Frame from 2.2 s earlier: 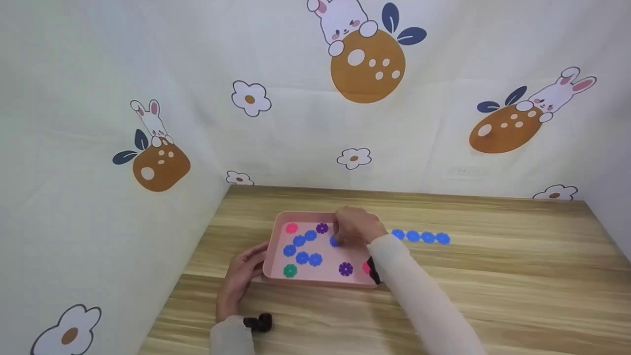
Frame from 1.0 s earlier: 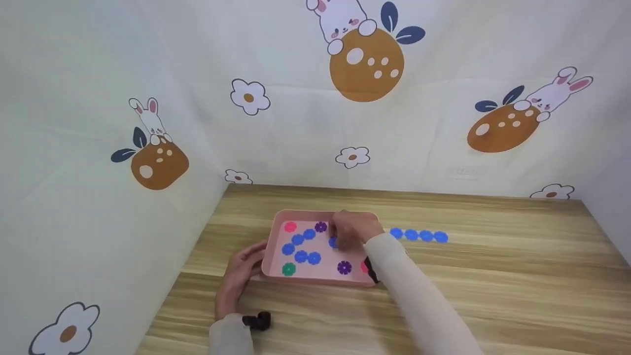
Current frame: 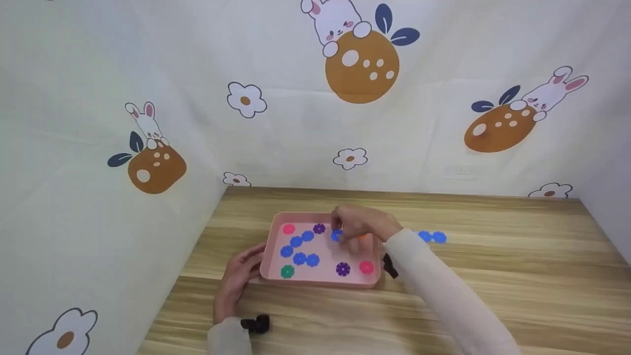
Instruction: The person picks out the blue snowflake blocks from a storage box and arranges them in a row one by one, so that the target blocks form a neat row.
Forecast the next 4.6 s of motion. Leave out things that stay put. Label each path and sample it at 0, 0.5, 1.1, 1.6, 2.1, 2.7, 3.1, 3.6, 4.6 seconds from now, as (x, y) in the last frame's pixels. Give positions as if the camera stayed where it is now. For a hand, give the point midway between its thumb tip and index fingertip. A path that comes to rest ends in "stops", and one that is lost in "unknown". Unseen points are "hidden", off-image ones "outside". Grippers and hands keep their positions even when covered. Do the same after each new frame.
blue snowflake block: (337, 236) (362, 238) (415, 233) (450, 239) stops
right hand: (331, 240) (357, 243) (412, 237) (448, 243) (452, 243) (447, 237) (413, 221) (358, 231) (308, 258)

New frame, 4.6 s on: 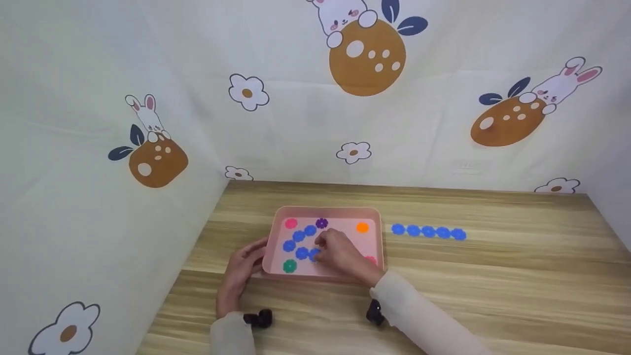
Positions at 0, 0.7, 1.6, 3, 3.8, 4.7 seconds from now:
blue snowflake block: (314, 254) (315, 255) (315, 255) (316, 256) (330, 243) (384, 222)
right hand: (311, 252) (311, 256) (309, 257) (311, 261) (323, 247) (378, 228)

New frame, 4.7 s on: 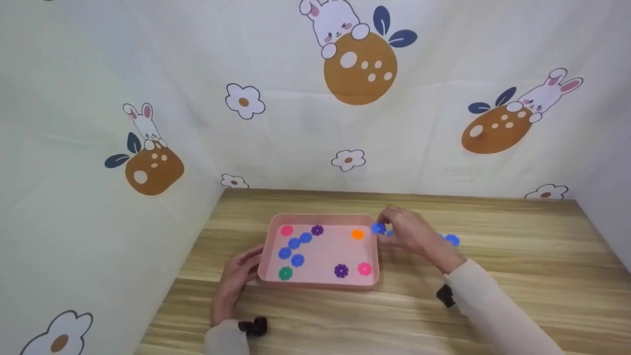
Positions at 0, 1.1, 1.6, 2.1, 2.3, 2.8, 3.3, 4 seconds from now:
blue snowflake block: (379, 228) (465, 228) (469, 239) stops
right hand: (373, 234) (459, 233) (464, 245) (463, 244) (456, 232) (408, 204) (349, 214) (298, 241)

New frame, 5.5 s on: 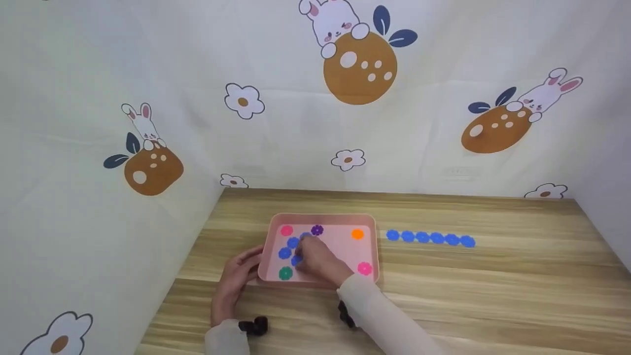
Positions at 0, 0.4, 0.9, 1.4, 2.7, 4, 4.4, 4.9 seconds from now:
blue snowflake block: (297, 260) (296, 262) (296, 264) (297, 264) (322, 246) (422, 235) (450, 237) (472, 237)
right hand: (292, 262) (290, 263) (291, 265) (292, 266) (317, 251) (421, 241) (449, 242) (471, 244)

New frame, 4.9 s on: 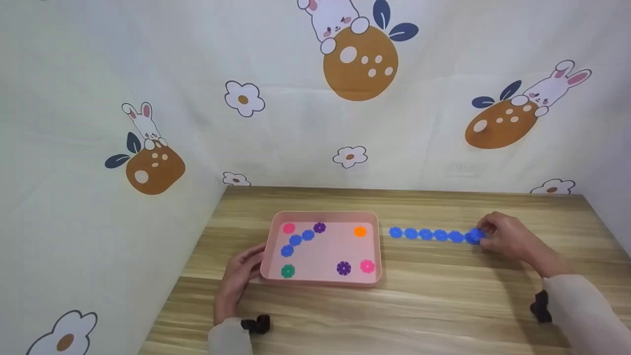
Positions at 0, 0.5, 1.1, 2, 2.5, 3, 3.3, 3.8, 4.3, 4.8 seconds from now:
blue snowflake block: (476, 234) (487, 240) stops
right hand: (475, 240) (484, 246) (484, 241) (419, 208) (366, 210) (334, 214) (316, 223) (299, 226) (300, 233) (304, 236)

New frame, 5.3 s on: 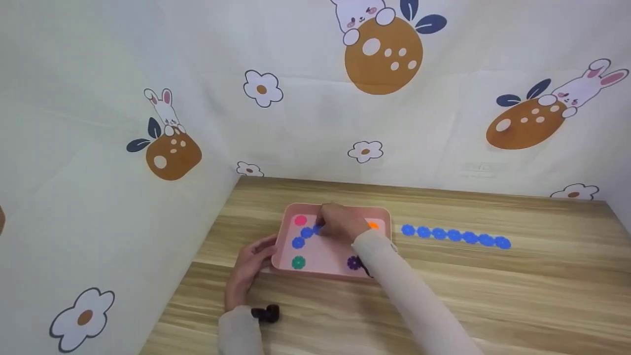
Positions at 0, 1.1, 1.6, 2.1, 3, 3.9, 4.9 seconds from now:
blue snowflake block: (318, 231) (319, 232) (319, 231) (335, 229) (407, 237) (506, 254) (522, 244)
right hand: (312, 232) (314, 236) (311, 237) (328, 235) (402, 240) (502, 259) (517, 249)

